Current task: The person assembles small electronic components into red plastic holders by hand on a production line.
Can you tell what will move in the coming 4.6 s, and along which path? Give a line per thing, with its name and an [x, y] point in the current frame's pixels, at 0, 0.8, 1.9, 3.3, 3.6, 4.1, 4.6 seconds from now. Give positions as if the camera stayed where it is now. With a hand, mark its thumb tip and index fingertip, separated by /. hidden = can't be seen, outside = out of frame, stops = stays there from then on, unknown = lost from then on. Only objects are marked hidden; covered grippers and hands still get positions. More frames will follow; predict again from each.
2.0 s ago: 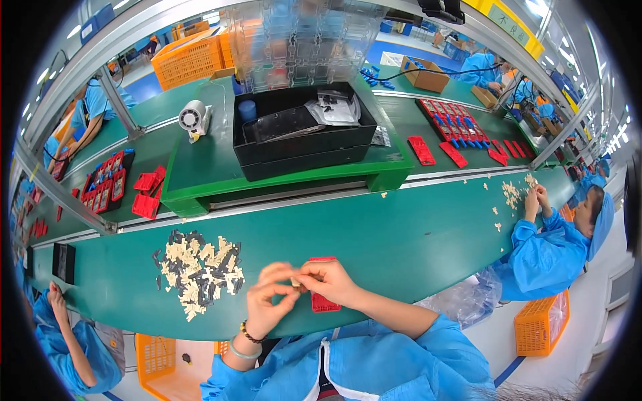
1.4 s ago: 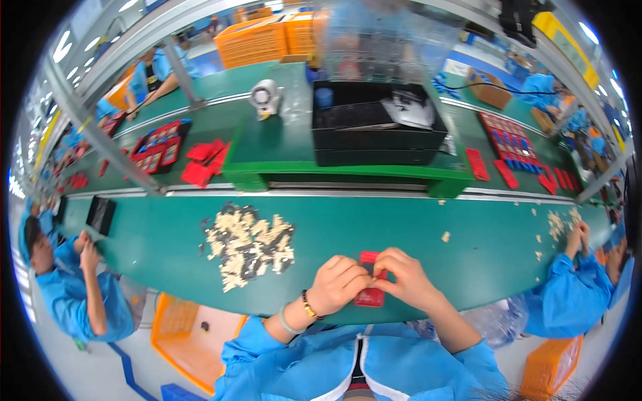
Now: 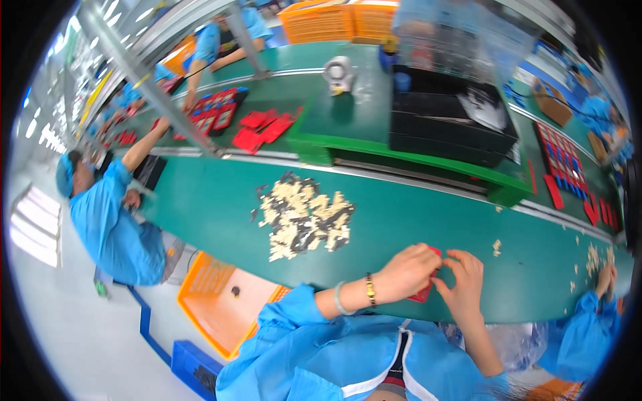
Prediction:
small black adhesive piece: [436, 273] [420, 279] [431, 254] [433, 257] [432, 258] [431, 261] hidden
left hand: [424, 270]/[432, 265] [419, 294]/[420, 276] [422, 293]/[428, 269] [427, 285]/[431, 263] [432, 276]/[436, 257] [393, 272]/[393, 241] [300, 231]/[298, 224]
right hand: [441, 276]/[448, 266] [431, 286]/[431, 279] [435, 254]/[435, 257] [439, 275]/[442, 266] [420, 316]/[425, 307] [421, 315]/[425, 306] [408, 197]/[417, 173]

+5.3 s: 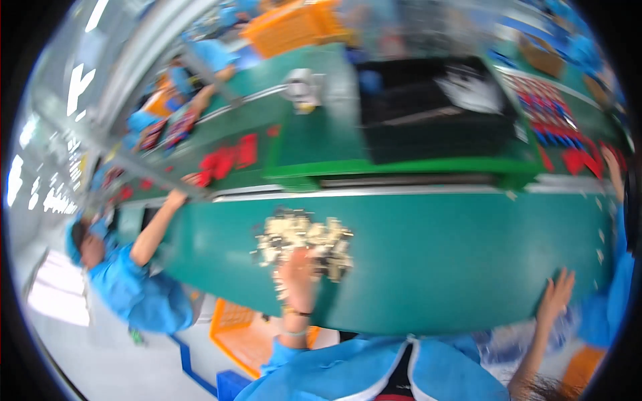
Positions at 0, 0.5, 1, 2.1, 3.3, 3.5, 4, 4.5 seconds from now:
red plastic phone housing: hidden hidden hidden [440, 259] [430, 273] [426, 270] [423, 281] [423, 281]
small black adhesive piece: hidden hidden hidden [428, 245] [413, 236] [404, 226] [415, 255] [410, 255]
left hand: [305, 259]/[308, 253] [425, 281]/[429, 277] [414, 267]/[420, 263] [422, 249]/[427, 245] [405, 241]/[407, 240] [398, 234]/[401, 228] [409, 260]/[412, 257] [413, 261]/[413, 260]
right hand: [552, 279]/[564, 266] [544, 180]/[548, 168] [540, 185]/[542, 176] [438, 292]/[442, 274] [433, 290]/[432, 280] [430, 283]/[430, 274] [411, 266]/[416, 248] [420, 261]/[416, 251]

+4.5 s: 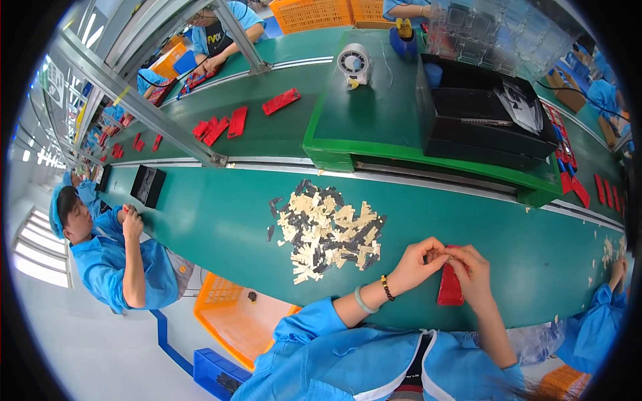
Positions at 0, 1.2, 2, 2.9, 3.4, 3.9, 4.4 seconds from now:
small black adhesive piece: [442, 252] [455, 290] [462, 282] [454, 247] [454, 248] [453, 248] [459, 249]
left hand: [442, 258]/[443, 257] [448, 295]/[450, 288] [454, 285]/[461, 282] [448, 286]/[453, 263] stops
right hand: [452, 259]/[451, 248] [510, 259]/[512, 256] [463, 291]/[472, 287] [460, 245]/[459, 250] [459, 245]/[459, 250] [459, 246]/[460, 249] [460, 258]/[465, 248]

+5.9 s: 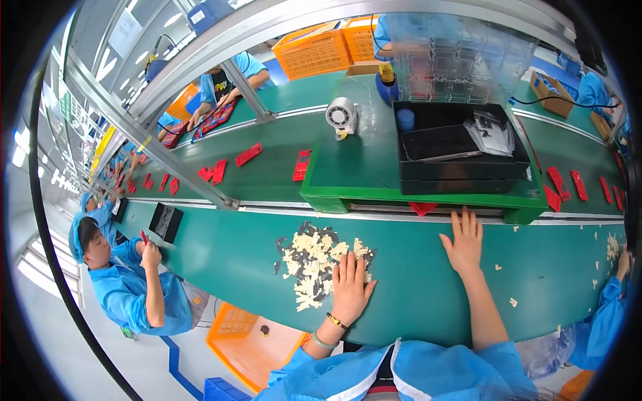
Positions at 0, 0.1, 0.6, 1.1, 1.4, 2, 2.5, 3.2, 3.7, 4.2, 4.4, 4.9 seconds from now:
red plastic phone housing: [553, 198] [553, 198] [553, 198] [547, 213] [489, 264] [430, 281] stops
small black adhesive piece: hidden hidden hidden hidden hidden hidden [422, 255] [436, 263] [443, 286] [455, 296] stops
left hand: [374, 281]/[363, 257] [374, 280]/[363, 256] [344, 256]/[343, 249] [342, 250]/[341, 249] [358, 245]/[357, 239] [347, 262]/[346, 240] [417, 252]/[423, 248] [432, 276]/[437, 265] [441, 290]/[446, 289] [453, 307]/[455, 299] [451, 304]/[456, 296] [444, 295]/[451, 285]
right hand: [447, 235]/[460, 212] [458, 243]/[471, 221] [545, 286]/[559, 271] [540, 231]/[541, 218] [486, 288]/[486, 276] [429, 288]/[427, 281] [430, 274]/[430, 250] [443, 268]/[444, 261] [448, 284]/[447, 277] [483, 287]/[489, 279] [460, 303]/[470, 294] [461, 310]/[469, 301]

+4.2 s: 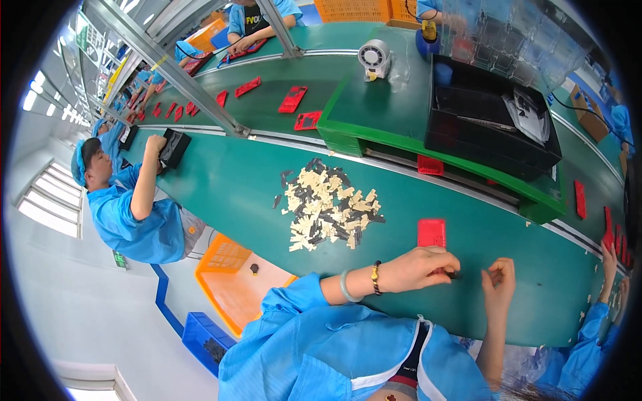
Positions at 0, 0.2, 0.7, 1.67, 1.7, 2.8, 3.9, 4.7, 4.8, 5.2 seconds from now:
red plastic phone housing: [431, 244] [431, 244] [431, 244] [440, 256] [440, 256] [445, 257] hidden [432, 163] stops
red plastic phone housing: [580, 198] [580, 198] [580, 198] [580, 198] [580, 198] [580, 198] [580, 198] [580, 198] [580, 198] [561, 221]
small black adhesive piece: [452, 275] [455, 281] [454, 278] [446, 231] [447, 231] [452, 235] hidden hidden hidden hidden
left hand: [448, 286]/[452, 278] [446, 282]/[454, 275] [442, 270]/[451, 262] [435, 279]/[441, 249] [435, 277]/[441, 248] [438, 266]/[445, 246] [430, 201]/[434, 173] [325, 217]/[323, 205] [327, 211]/[325, 207] [329, 203]/[323, 202]
right hand: [480, 273]/[488, 267] [456, 284]/[467, 276] [455, 291]/[465, 284] [451, 232]/[452, 236] [452, 231]/[453, 235] [460, 242]/[461, 239] [482, 195]/[494, 184] [540, 237]/[554, 220] [541, 214]/[551, 197] [549, 231]/[553, 228]

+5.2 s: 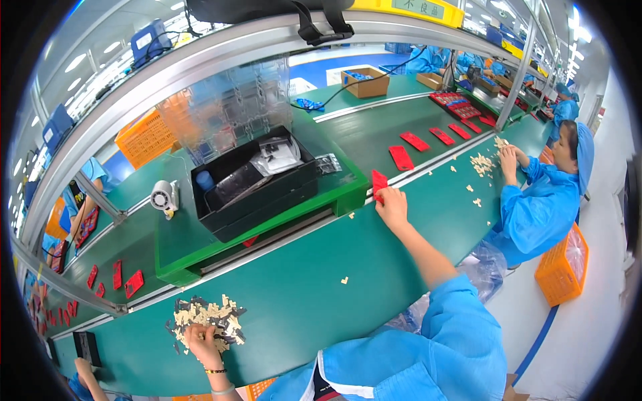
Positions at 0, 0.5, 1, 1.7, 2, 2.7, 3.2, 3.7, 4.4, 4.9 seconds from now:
red plastic phone housing: [379, 186] [302, 304] [293, 306] [293, 306] [293, 306] [293, 306] [293, 306] [293, 306] [301, 304] [305, 304]
small black adhesive piece: hidden hidden [241, 292] [281, 290] [283, 293] [292, 300] [309, 316] [309, 314] [292, 284] [294, 285]
left hand: [210, 327]/[205, 330] [218, 317]/[215, 316] [236, 300]/[236, 297] [283, 299]/[292, 295] [285, 297]/[292, 299] [292, 305]/[293, 303] [310, 321]/[306, 315] [307, 318]/[304, 314] [301, 308]/[293, 296] [312, 311]/[300, 296]
right hand: [381, 201]/[381, 196] [325, 328]/[315, 321] [275, 297]/[266, 286] [284, 290]/[278, 290] [289, 296]/[282, 293] [298, 300]/[296, 296] [327, 290]/[329, 282] [312, 318]/[316, 307] [295, 282]/[301, 284] [294, 280]/[300, 282]

